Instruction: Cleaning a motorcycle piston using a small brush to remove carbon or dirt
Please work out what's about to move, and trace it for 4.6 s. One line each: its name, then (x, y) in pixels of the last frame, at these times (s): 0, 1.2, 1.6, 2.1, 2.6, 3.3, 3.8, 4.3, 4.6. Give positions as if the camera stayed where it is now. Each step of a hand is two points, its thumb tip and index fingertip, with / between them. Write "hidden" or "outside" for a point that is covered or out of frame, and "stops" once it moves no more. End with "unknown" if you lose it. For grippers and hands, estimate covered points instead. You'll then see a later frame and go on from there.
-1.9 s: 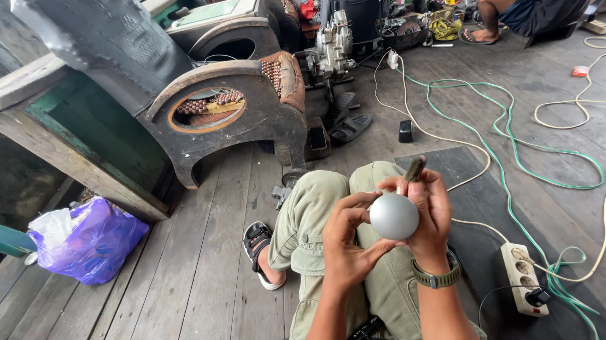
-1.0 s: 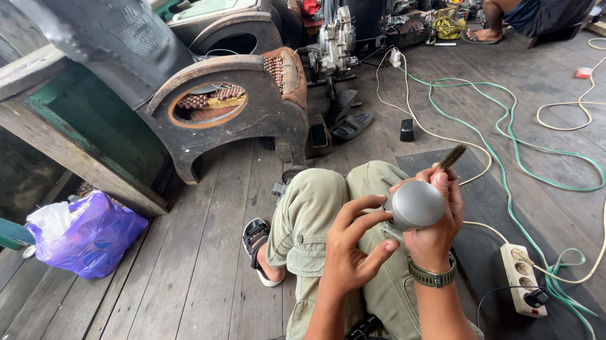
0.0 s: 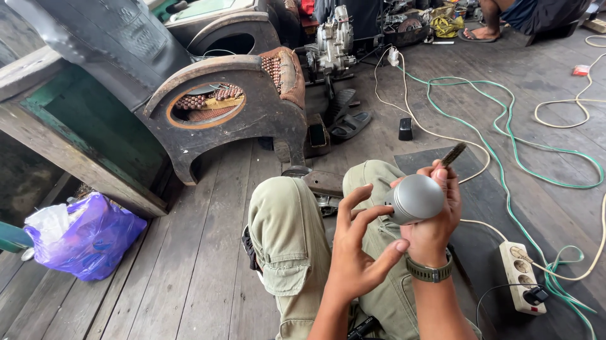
silver metal piston: (415, 199) (360, 221) (350, 210) (349, 210) (348, 207) (345, 212) (341, 204) (351, 204) (359, 197)
small red-handled brush: (449, 160) (391, 197) (377, 210) (385, 201) (370, 207) (376, 200) (364, 201) (377, 202) (394, 199)
left hand: (404, 244)/(391, 210) (381, 257)/(345, 212) (374, 236)/(332, 204) (375, 238)/(331, 206) (372, 234)/(330, 202) (373, 239)/(332, 185) (360, 222)/(326, 193) (367, 229)/(334, 202) (368, 241)/(350, 202)
right hand: (442, 175)/(434, 164) (396, 200)/(404, 189) (385, 215)/(385, 208) (392, 208)/(392, 199) (374, 215)/(375, 202) (381, 206)/(382, 199) (368, 211)/(360, 193) (354, 222)/(355, 187) (363, 217)/(369, 178)

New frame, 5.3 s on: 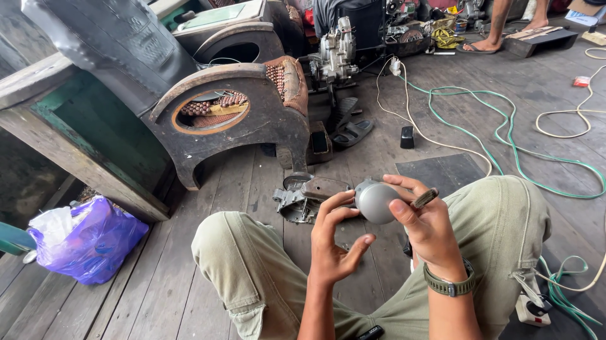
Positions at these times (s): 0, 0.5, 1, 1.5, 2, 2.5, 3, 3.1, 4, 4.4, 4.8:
silver metal piston: (377, 201) (384, 205) (376, 200) (375, 200) (370, 198) (366, 204) (372, 197) (372, 202) (335, 211) stops
small red-handled brush: (421, 200) (428, 196) (421, 197) (419, 207) (413, 217) (404, 225) (422, 207) (422, 202) (413, 184) (391, 186) (374, 195)
left hand: (376, 237)/(358, 213) (383, 234)/(368, 216) (375, 230)/(362, 210) (362, 224)/(359, 210) (352, 218)/(357, 202) (333, 213)/(356, 196) (346, 223)/(343, 210) (373, 231)/(340, 189) (321, 223)/(330, 184) (326, 222)/(333, 185) (321, 216)/(334, 189)
right hand: (393, 206)/(386, 180) (413, 192)/(391, 193) (404, 192)/(384, 192) (395, 202)/(383, 209) (381, 212)/(390, 180) (374, 226)/(381, 185) (392, 200)/(387, 182) (395, 197)/(384, 184) (413, 199)/(412, 186) (397, 201)/(397, 188) (383, 205)/(381, 195)

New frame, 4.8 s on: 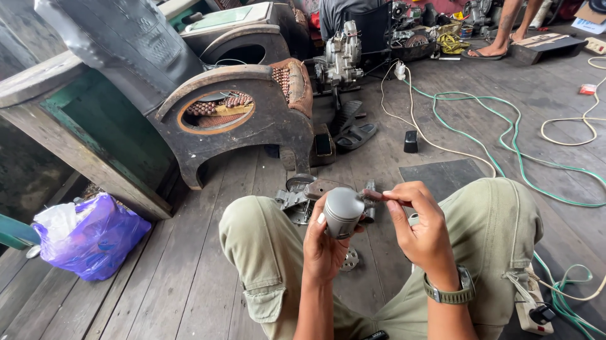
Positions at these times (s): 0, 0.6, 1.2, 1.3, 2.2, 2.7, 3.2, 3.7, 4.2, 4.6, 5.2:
silver metal piston: (342, 212) (344, 215) (350, 221) (350, 219) (354, 219) (356, 220) (358, 222) (357, 221) (355, 223) stops
small red-handled brush: (379, 196) (378, 203) (377, 210) (383, 202) (380, 207) (383, 203) (386, 202) (380, 211) (382, 203) (373, 212) (377, 207)
left hand: (325, 217)/(338, 190) (326, 220)/(334, 195) (329, 225)/(340, 197) (329, 224)/(340, 196) (334, 225)/(345, 191) (337, 225)/(350, 194) (341, 229)/(351, 200) (342, 227)/(352, 198) (341, 230)/(350, 200) stops
right hand: (387, 207)/(386, 197) (387, 212)/(386, 204) (388, 212)/(385, 208) (395, 202)/(391, 201) (387, 203)/(382, 202) (392, 199)/(385, 197) (394, 201)/(390, 197) (385, 207)/(383, 203) (389, 202)/(387, 200) (379, 211)/(375, 206) (384, 206)/(381, 203)

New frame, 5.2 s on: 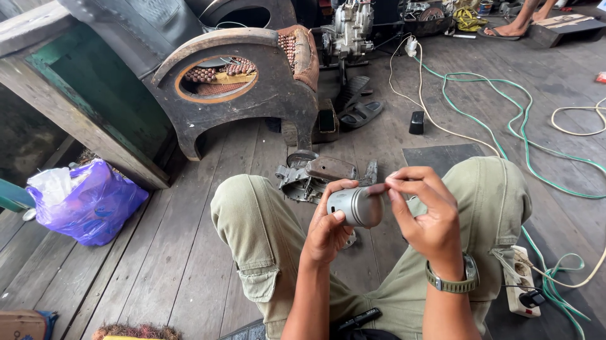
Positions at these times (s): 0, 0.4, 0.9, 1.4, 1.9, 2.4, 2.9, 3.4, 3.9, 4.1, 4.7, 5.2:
silver metal piston: (355, 207) (355, 208) (354, 208) (355, 207) (355, 211) (353, 208) (351, 206) (352, 205) (350, 202) (348, 203) (348, 200) (345, 198)
small red-handled brush: (383, 188) (377, 196) (383, 183) (374, 201) (384, 187) (378, 198) (381, 185) (381, 189) (377, 197) (382, 187) (386, 196) (381, 186)
left hand: (339, 211)/(350, 183) (339, 212)/(352, 183) (338, 212)/(351, 183) (338, 212)/(352, 183) (339, 214)/(352, 179) (333, 207)/(349, 180) (330, 203)/(345, 183) (339, 216)/(347, 184) (342, 221)/(343, 182) (339, 219)/(340, 181) (356, 223)/(337, 182) (340, 221)/(328, 183)
right hand: (390, 187)/(387, 184) (383, 195)/(380, 188) (392, 184)/(390, 180) (380, 199)/(377, 193) (393, 186)/(391, 182) (383, 197)/(382, 190) (386, 186)/(386, 180) (386, 190)/(384, 181) (383, 196)/(379, 186) (389, 189)/(386, 180) (391, 197)/(388, 188) (386, 187)/(385, 184)

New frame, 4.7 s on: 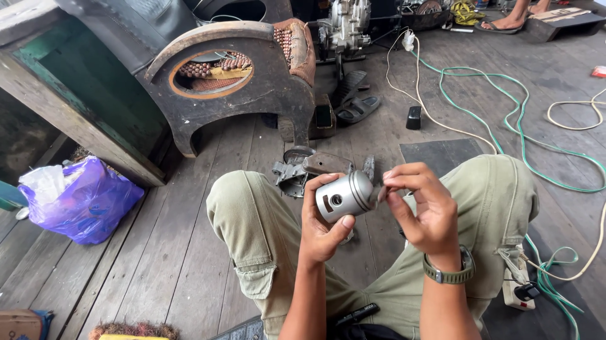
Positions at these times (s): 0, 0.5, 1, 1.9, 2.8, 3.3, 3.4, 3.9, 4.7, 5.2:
small red-handled brush: (383, 193) (378, 183) (378, 193) (377, 185) (377, 185) (374, 185) (376, 184) (380, 180) (377, 185) (370, 189)
left hand: (353, 220)/(334, 178) (337, 218)/(324, 179) (340, 218)/(345, 174) (326, 212)/(335, 174) (346, 223)/(334, 175) (350, 216)/(332, 166) (355, 215)/(332, 165) (350, 211)/(330, 159) (339, 210)/(332, 160) (339, 211)/(334, 161)
right hand: (388, 194)/(385, 185) (383, 184)/(382, 181) (383, 189)/(381, 185) (384, 183)/(386, 185) (386, 180)/(382, 179) (382, 180)/(378, 179) (384, 180)/(379, 180) (390, 175)/(384, 175) (381, 188)/(382, 179) (376, 192)/(375, 182)

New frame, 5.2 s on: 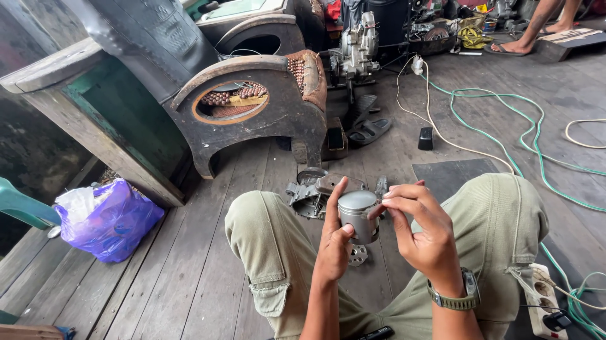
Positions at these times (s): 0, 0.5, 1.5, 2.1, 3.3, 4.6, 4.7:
silver metal piston: (359, 215) (354, 215) (358, 203) (361, 205) (355, 204) (353, 213) (354, 211)
small red-handled brush: (381, 209) (393, 200) (400, 219) (403, 220) (443, 209) (384, 197) (385, 195)
left hand: (351, 230)/(346, 181) (347, 227)/(338, 180) (376, 222)/(342, 179) (379, 221)/(344, 178) (365, 215)/(335, 177) (354, 225)/(336, 180) (356, 224)/(338, 182)
right hand: (386, 212)/(385, 203) (399, 198)/(399, 190) (396, 225)/(401, 216) (398, 223)/(399, 214) (440, 219)/(444, 203) (385, 198)/(386, 190) (386, 196)/(385, 188)

